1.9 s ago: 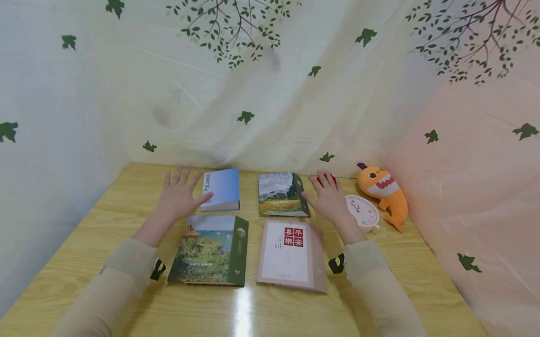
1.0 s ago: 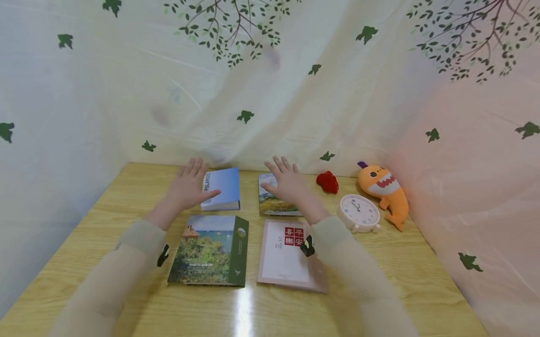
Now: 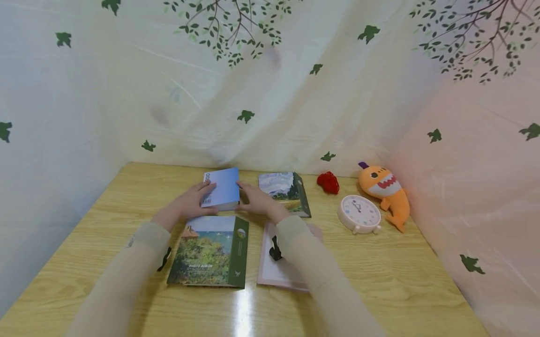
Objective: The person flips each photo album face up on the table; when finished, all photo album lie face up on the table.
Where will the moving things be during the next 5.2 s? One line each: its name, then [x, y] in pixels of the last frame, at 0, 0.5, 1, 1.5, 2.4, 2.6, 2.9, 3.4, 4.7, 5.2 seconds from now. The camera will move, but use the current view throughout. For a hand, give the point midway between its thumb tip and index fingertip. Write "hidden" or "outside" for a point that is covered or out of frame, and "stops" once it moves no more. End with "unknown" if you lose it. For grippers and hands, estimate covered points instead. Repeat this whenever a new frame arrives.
blue Polaroid photo album: [221, 189] [222, 189] [223, 186] [224, 181] [219, 175] [217, 174] [218, 175] [221, 172] [226, 170] [228, 174]
left hand: [218, 197] [217, 196] [218, 192] [221, 188] [219, 172] [220, 172] [219, 171] [217, 169] [212, 167] [211, 180]
right hand: [236, 194] [237, 192] [238, 187] [235, 182] [229, 179] [226, 182] [223, 184] [226, 182] [237, 179] [240, 183]

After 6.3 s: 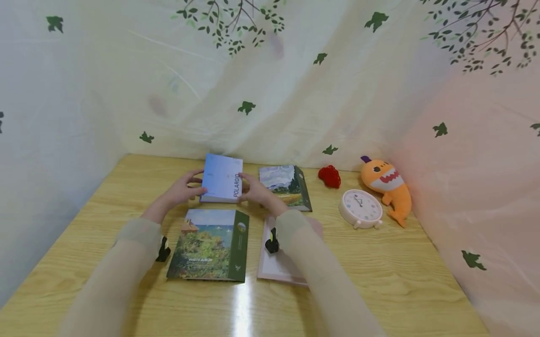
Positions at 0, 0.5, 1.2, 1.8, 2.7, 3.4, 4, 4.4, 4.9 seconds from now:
left hand: [206, 179] [208, 178] [212, 178] [229, 175] [273, 183] [281, 195] [277, 199] [275, 198] [279, 196]
right hand: [238, 186] [236, 187] [246, 181] [266, 178] [306, 190] [306, 198] [303, 196] [302, 194] [302, 189]

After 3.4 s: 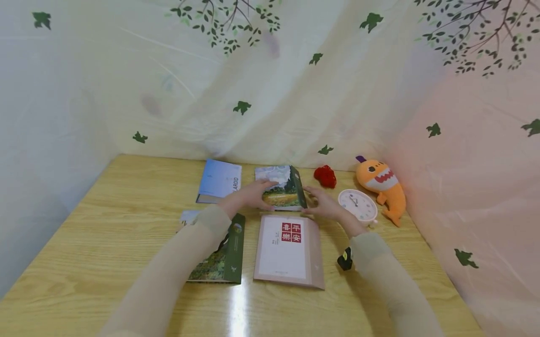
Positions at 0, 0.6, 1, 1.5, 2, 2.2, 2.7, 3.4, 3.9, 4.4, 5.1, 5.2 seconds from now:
wheat field and cypress photo album: [280, 188] [280, 188] [280, 187] [280, 185] [280, 181] [279, 180] [273, 175] [262, 171] [255, 170] [257, 169] [268, 167] [271, 168]
left hand: [277, 195] [273, 199] [271, 199] [275, 196] [277, 188] [278, 184] [273, 175] [260, 165] [257, 163] [260, 161] [264, 159] [266, 160]
right hand: [302, 199] [299, 197] [298, 194] [298, 189] [298, 185] [297, 181] [289, 173] [270, 174] [263, 178] [263, 177] [275, 170] [277, 171]

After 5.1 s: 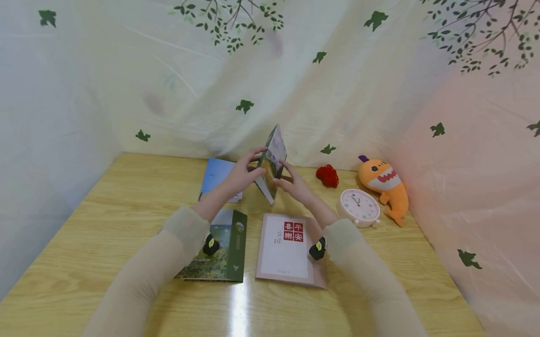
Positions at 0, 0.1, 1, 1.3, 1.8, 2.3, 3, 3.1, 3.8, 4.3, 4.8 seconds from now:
wheat field and cypress photo album: [271, 166] [273, 167] [279, 167] [280, 167] [280, 167] [282, 171] [283, 178] [283, 179] [282, 183] stops
left hand: [267, 158] [268, 159] [268, 165] [266, 169] [265, 172] [269, 178] [271, 182] [271, 183] [270, 188] stops
right hand: [277, 169] [280, 170] [290, 173] [292, 174] [295, 176] [298, 180] [300, 184] [299, 185] stops

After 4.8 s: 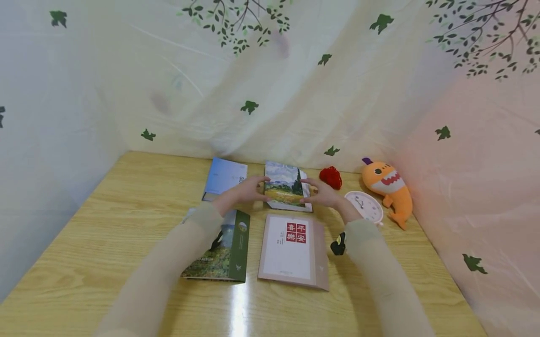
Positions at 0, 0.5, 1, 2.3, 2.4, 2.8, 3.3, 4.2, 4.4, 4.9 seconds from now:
green seaside painting photo album: [215, 249] [215, 249] [215, 249] [211, 246] [210, 246] [211, 247] [214, 244] [218, 240] stops
left hand: [272, 188] [264, 188] [246, 207] [227, 255] [227, 255] [227, 251] [227, 252] [225, 243] [225, 242] [220, 235]
right hand: [301, 190] [292, 188] [276, 204] [243, 261] [242, 260] [243, 258] [245, 255] [243, 241] [242, 240] [235, 233]

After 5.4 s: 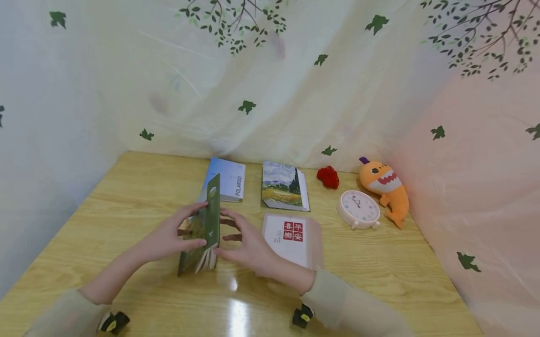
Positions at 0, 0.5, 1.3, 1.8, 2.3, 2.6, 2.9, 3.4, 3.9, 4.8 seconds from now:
green seaside painting photo album: [203, 228] [200, 226] [206, 212] [216, 208] [219, 213] [220, 217] [219, 219] [218, 223] [215, 230] [211, 238]
left hand: [209, 222] [204, 211] [211, 202] [214, 201] [216, 210] [215, 213] [212, 215] [204, 216] [200, 219] [198, 227]
right hand: [217, 229] [209, 229] [214, 219] [221, 218] [228, 215] [233, 217] [237, 219] [239, 224] [240, 229] [234, 239]

